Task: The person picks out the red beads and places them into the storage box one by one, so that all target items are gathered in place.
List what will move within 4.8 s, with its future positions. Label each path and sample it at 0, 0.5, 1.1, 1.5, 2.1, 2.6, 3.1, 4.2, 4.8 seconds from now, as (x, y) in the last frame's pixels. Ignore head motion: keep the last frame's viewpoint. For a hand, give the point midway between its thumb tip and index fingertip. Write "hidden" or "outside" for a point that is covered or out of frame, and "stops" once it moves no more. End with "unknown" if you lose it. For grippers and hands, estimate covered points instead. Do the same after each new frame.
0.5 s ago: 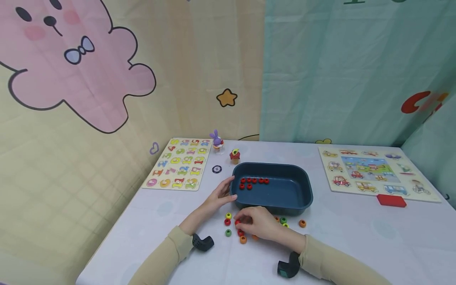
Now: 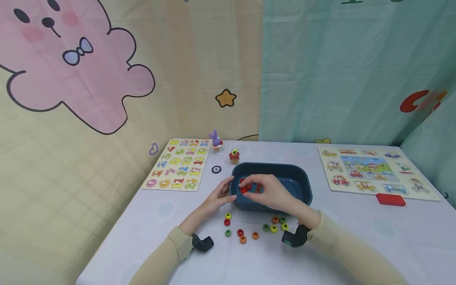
red bead: (244, 190) (250, 168) (255, 187) stops
red bead: (240, 233) (240, 233) (240, 233) (240, 233) (240, 233) (240, 233) (240, 232) (257, 171) (261, 184)
right hand: (241, 192) (248, 169) (253, 186) (249, 178) (235, 205) (235, 233) (236, 235) (255, 170) (258, 185)

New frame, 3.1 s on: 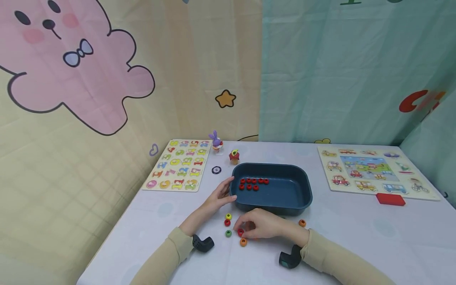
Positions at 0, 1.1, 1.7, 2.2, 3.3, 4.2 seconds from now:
red bead: (241, 232) (257, 171) (261, 184) (261, 188) stops
red bead: (227, 223) (227, 223) (227, 223) (227, 223) (227, 223) (241, 226)
right hand: (236, 236) (255, 171) (259, 186) (257, 182) (221, 227) (237, 229)

